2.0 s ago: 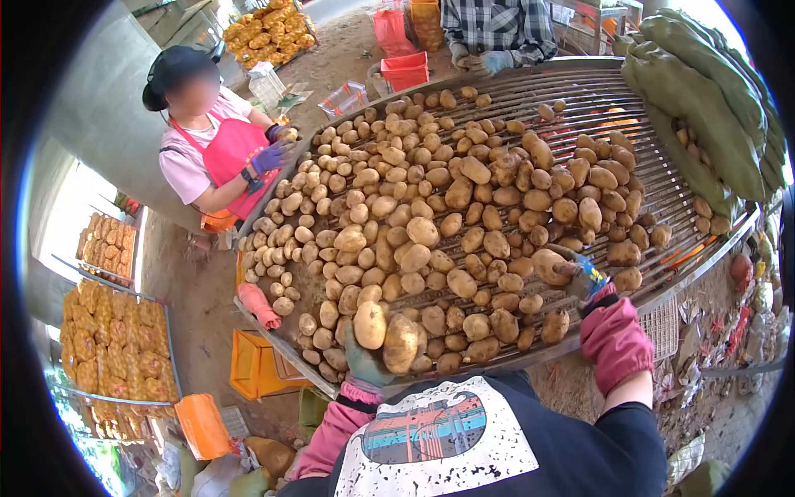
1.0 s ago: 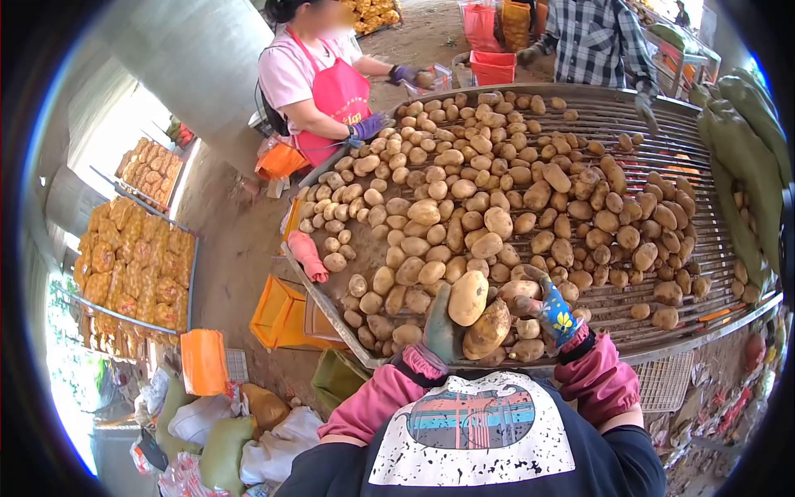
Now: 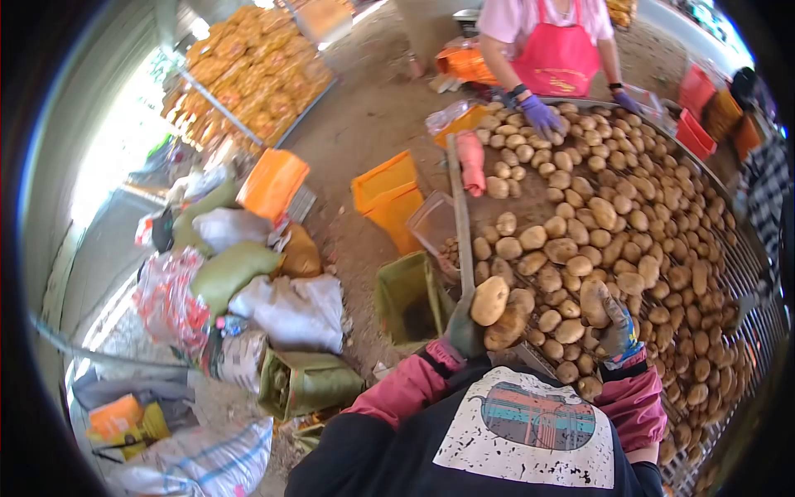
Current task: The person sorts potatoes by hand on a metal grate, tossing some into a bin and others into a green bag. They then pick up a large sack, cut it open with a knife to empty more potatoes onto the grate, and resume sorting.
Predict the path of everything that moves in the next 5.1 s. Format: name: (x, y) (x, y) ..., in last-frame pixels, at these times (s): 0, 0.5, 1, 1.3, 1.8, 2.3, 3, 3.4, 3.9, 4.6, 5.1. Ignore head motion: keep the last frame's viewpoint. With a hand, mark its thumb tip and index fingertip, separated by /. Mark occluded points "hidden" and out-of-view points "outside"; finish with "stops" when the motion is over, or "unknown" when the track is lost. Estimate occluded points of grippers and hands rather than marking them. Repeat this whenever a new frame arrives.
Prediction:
pair of large potatoes, one pale and one brown: (501, 311) (391, 355) (411, 294) (370, 180) hidden hidden hidden hidden hidden hidden hidden
large tan potato: (595, 302) (405, 306) hidden hidden hidden hidden hidden hidden hidden hidden hidden
large oblong potato: hidden hidden hidden hidden hidden hidden (666, 417) (654, 395) (664, 397) (641, 365) (634, 362)
left hand: (467, 286)/(502, 287) (362, 351)/(391, 341) (383, 287)/(410, 279) (359, 188)/(376, 188) (577, 274)/(582, 280) (560, 299)/(562, 300) (559, 311)/(555, 315) (582, 316)/(576, 320) (605, 334)/(599, 335) (643, 342)/(646, 351) (638, 345)/(639, 350)
right hand: (610, 298)/(592, 291) (482, 301)/(478, 286) (557, 302)/(557, 299) (577, 313)/(576, 308) (640, 279)/(620, 273) (640, 324)/(641, 323) (669, 428)/(680, 422) (648, 411)/(661, 400) (665, 405)/(667, 391) (663, 378)/(648, 365) (698, 377)/(705, 380)

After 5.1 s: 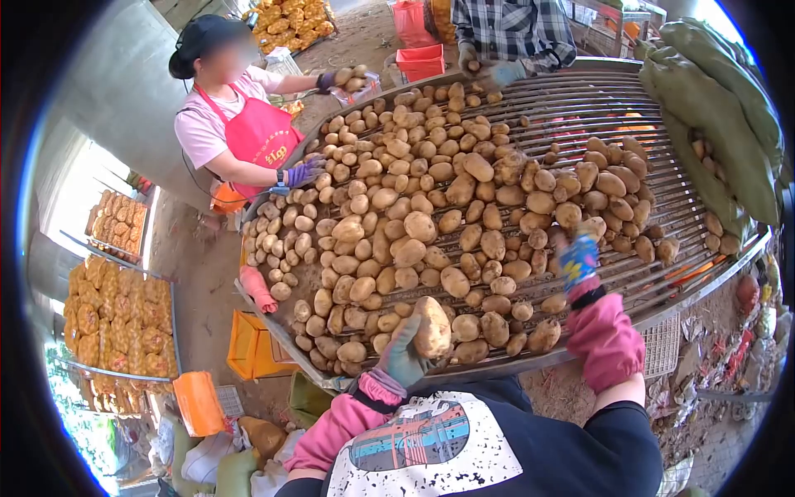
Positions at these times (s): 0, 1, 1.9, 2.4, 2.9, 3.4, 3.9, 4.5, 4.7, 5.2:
large oblong potato: (431, 327) (416, 320) (414, 317) (388, 326) (345, 320) (291, 369) (212, 368) hidden hidden hidden
oval yellow-brown potato: (590, 230) (457, 323) (445, 329) (393, 321) hidden hidden hidden hidden hidden hidden
large round rough potato: hidden hidden (507, 245) (433, 270) (376, 308) (307, 351) (216, 348) hidden hidden hidden
large pale oval potato: hidden hidden hidden hidden hidden hidden hidden (334, 292) (334, 292) (321, 276)
left hand: (410, 317)/(432, 310) (420, 324)/(425, 306) (381, 299)/(421, 293) (352, 311)/(395, 300) (317, 325)/(355, 293) (276, 374)/(291, 344) (208, 377)/(217, 364) (261, 341)/(272, 334) (319, 322)/(317, 310) (350, 302)/(336, 270)
right hand: (560, 233)/(573, 223) (469, 299)/(460, 308) (533, 226)/(501, 226) (455, 265)/(437, 246) (389, 337)/(378, 288) (354, 355)/(335, 331) (351, 355)/(344, 340) (476, 312)/(474, 297) (464, 319)/(465, 292) (509, 336)/(516, 320)

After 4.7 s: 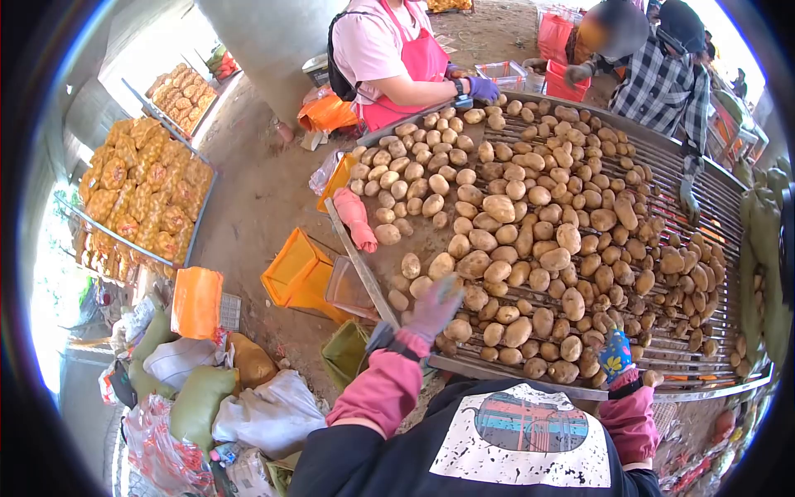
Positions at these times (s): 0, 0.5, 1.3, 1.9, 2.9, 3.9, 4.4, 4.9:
large pale oval potato: (473, 265) (473, 244) (473, 206) (511, 237) (440, 286) (258, 282) hidden hidden
round tan potato: (568, 239) (568, 239) (568, 239) (569, 234) (485, 289) (267, 267) hidden hidden
knobby pale potato: (499, 209) (499, 209) (499, 209) hidden (505, 330) (511, 326) (511, 326) hidden
left hand: (459, 291)/(453, 276) (478, 280)/(479, 243) (477, 199)/(479, 198) (506, 255)/(514, 227) (415, 284)/(477, 266) (255, 283)/(274, 274) (473, 319)/(467, 289) (477, 274)/(471, 248)
right hand: (592, 339)/(603, 316) (609, 365)/(618, 354) (582, 332)/(589, 319) (559, 245)/(567, 221) (512, 297)/(498, 271) (504, 316)/(498, 308) (543, 333)/(542, 323) (591, 337)/(588, 331)

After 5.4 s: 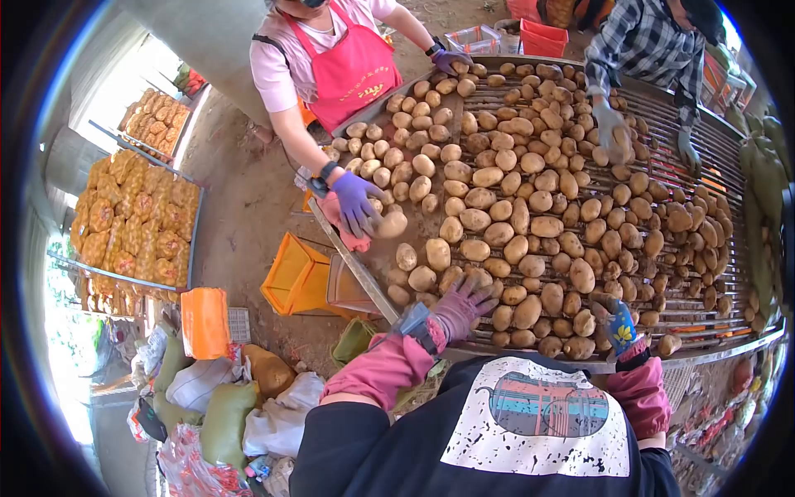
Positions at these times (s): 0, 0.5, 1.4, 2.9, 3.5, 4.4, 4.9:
handful of small potatoes: hidden hidden hidden hidden (485, 307) (410, 334) hidden
left hand: (469, 334)/(494, 299) (439, 253)/(436, 232) (464, 290)/(457, 272) (484, 299)/(468, 284) (488, 317)/(489, 296) (387, 325)/(396, 319) (322, 307)/(330, 306)
right hand: (595, 306)/(592, 299) (600, 311)/(596, 303) (589, 316)/(586, 308) (587, 323)/(584, 315) (590, 321)/(587, 312) (571, 319)/(568, 308) (565, 322)/(561, 312)

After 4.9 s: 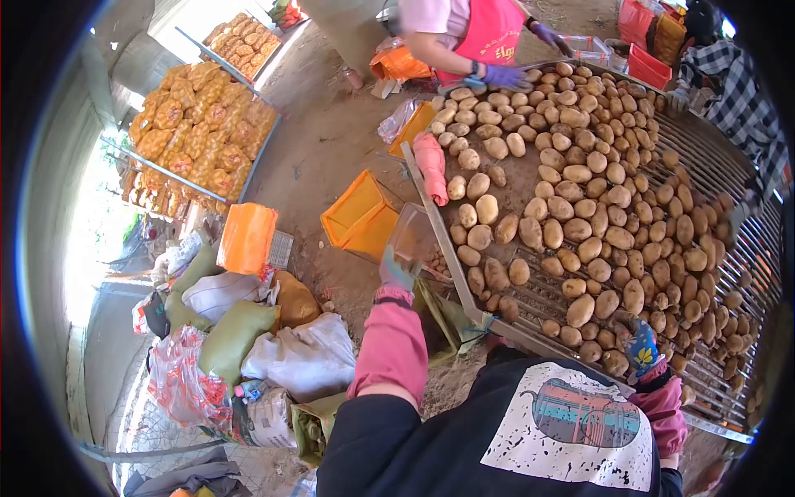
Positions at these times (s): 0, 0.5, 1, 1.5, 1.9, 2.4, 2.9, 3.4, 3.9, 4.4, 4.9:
handful of small potatoes: hidden hidden hidden (528, 299) (533, 305) (539, 312) (539, 312) (415, 245) hidden hidden hidden
left hand: (391, 245)/(397, 246) (500, 271)/(500, 245) (497, 306)/(494, 292) (533, 306)/(534, 295) (552, 337)/(558, 325) (540, 300)/(552, 291) (530, 294)/(550, 295) (391, 248)/(407, 249) (529, 284)/(526, 270) (583, 309)/(600, 293) (523, 270)/(527, 253)
right hand: (618, 327)/(617, 317) (621, 333)/(621, 323) (624, 333)/(624, 323) (572, 314)/(572, 297) (587, 300)/(584, 284) (586, 296)/(580, 289) (573, 304)/(561, 291) (640, 288)/(634, 280) (624, 306)/(640, 282) (616, 318)/(627, 298) (615, 312)/(613, 297)

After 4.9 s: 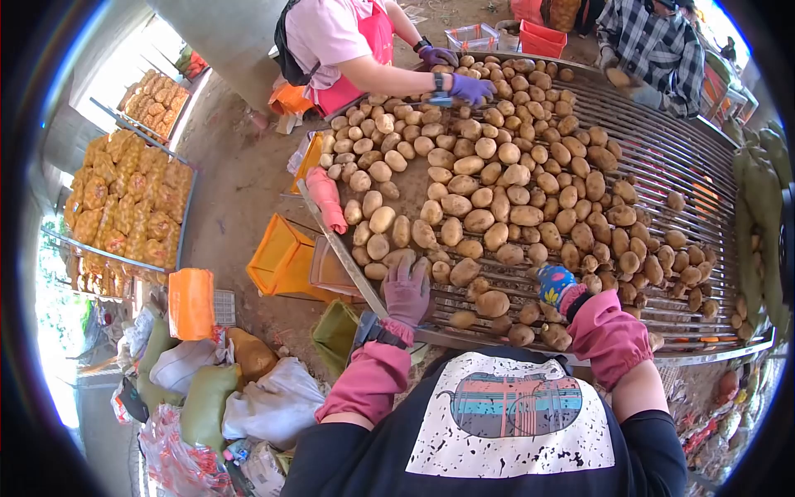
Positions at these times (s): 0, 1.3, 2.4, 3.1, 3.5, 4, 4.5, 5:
handful of small potatoes: hidden hidden hidden (491, 263) (441, 291) (450, 329) (337, 316) hidden
left hand: (425, 277)/(424, 260) (471, 314)/(472, 300) (520, 238)/(515, 232) (482, 254)/(495, 244) (435, 269)/(455, 269) (449, 322)/(465, 301) (317, 309)/(331, 299) (329, 302)/(339, 296)
right hand: (539, 289)/(534, 275) (545, 270)/(548, 265) (545, 274)/(544, 273) (550, 277)/(551, 275) (546, 283)/(549, 271) (482, 325)/(479, 311) (497, 304)/(494, 290) (503, 297)/(507, 272)

